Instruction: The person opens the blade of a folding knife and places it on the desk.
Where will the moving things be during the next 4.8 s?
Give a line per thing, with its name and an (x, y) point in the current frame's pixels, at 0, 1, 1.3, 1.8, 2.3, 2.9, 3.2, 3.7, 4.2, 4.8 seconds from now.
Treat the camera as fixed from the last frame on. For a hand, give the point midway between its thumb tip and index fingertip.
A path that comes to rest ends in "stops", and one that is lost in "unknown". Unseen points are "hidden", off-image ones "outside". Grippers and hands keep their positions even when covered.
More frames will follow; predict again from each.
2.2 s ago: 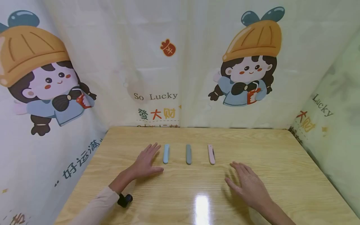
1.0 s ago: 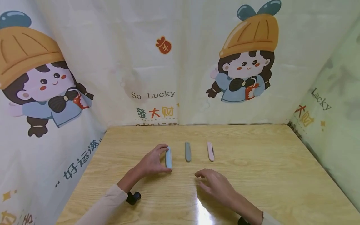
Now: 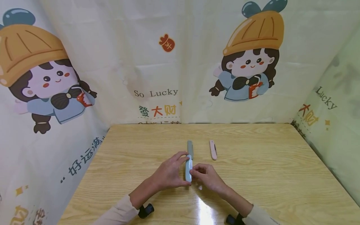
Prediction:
light blue folding knife: (189, 169) (190, 172) (191, 175) (188, 176) (189, 174) (188, 169) (188, 169) (187, 174) (188, 177) (191, 185)
left hand: (190, 173) (190, 169) (190, 171) (187, 173) (190, 171) (188, 166) (188, 167) (187, 171) (189, 175) (193, 185)
right hand: (189, 174) (191, 179) (193, 182) (195, 184) (199, 179) (200, 180) (202, 180) (204, 178) (208, 174) (209, 170)

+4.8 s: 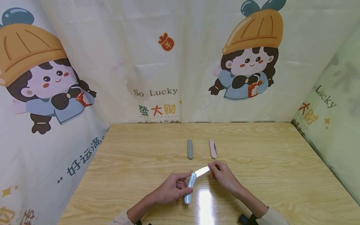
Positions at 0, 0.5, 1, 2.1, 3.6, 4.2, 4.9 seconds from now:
light blue folding knife: (191, 184) (195, 190) (197, 189) (180, 161) (175, 146) stops
left hand: (193, 184) (198, 191) (199, 190) (180, 160) (173, 146) (184, 143) (194, 149)
right hand: (210, 169) (208, 169) (207, 167) (209, 181) (209, 186) (210, 186) (209, 179)

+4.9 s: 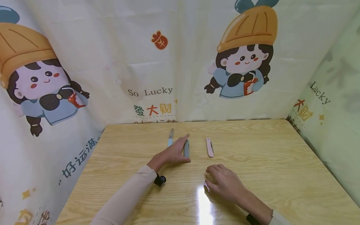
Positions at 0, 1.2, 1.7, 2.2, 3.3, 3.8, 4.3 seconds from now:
gray-green folding knife: (187, 149) (196, 166) (199, 171) (199, 175) (197, 180) (194, 179) (194, 178)
left hand: (190, 148) (200, 166) (204, 173) (199, 174) (197, 171) (196, 170) (194, 170)
right hand: (206, 179) (200, 168) (202, 171) (201, 173) (199, 177) (201, 175) (203, 173)

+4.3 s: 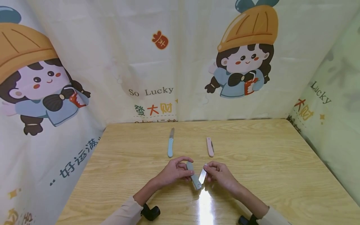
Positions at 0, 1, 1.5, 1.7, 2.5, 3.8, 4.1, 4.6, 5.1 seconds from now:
gray-green folding knife: (195, 178) (194, 188) (194, 187) (192, 184) (194, 177) (191, 153) (191, 150) (191, 147) (189, 141)
left hand: (194, 170) (194, 188) (192, 189) (190, 187) (189, 183) (191, 153) (191, 149) (191, 146) (194, 152)
right hand: (204, 172) (202, 173) (205, 171) (207, 170) (210, 167) (200, 178) (200, 178) (202, 180) (204, 177)

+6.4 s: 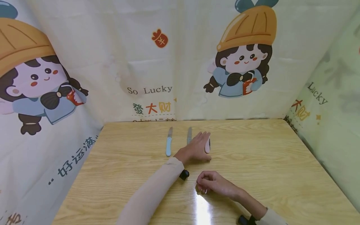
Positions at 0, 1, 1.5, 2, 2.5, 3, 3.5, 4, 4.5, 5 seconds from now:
pink folding knife: (208, 146) (208, 154) (203, 164) (200, 166) (201, 169) (201, 164) (201, 173) (202, 176) (198, 174) (203, 180)
left hand: (210, 145) (211, 154) (207, 164) (204, 166) (203, 170) (202, 167) (202, 164) (202, 167) (195, 165) (202, 178)
right hand: (198, 185) (212, 164) (206, 173) (206, 175) (207, 171) stops

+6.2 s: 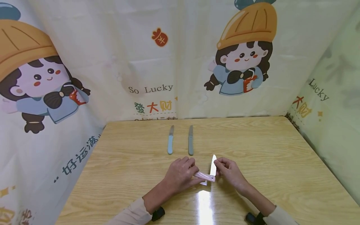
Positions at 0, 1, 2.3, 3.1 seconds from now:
pink folding knife: (206, 177) (204, 167) (207, 162) (206, 154)
right hand: (214, 165) (221, 162) (209, 165) (206, 153)

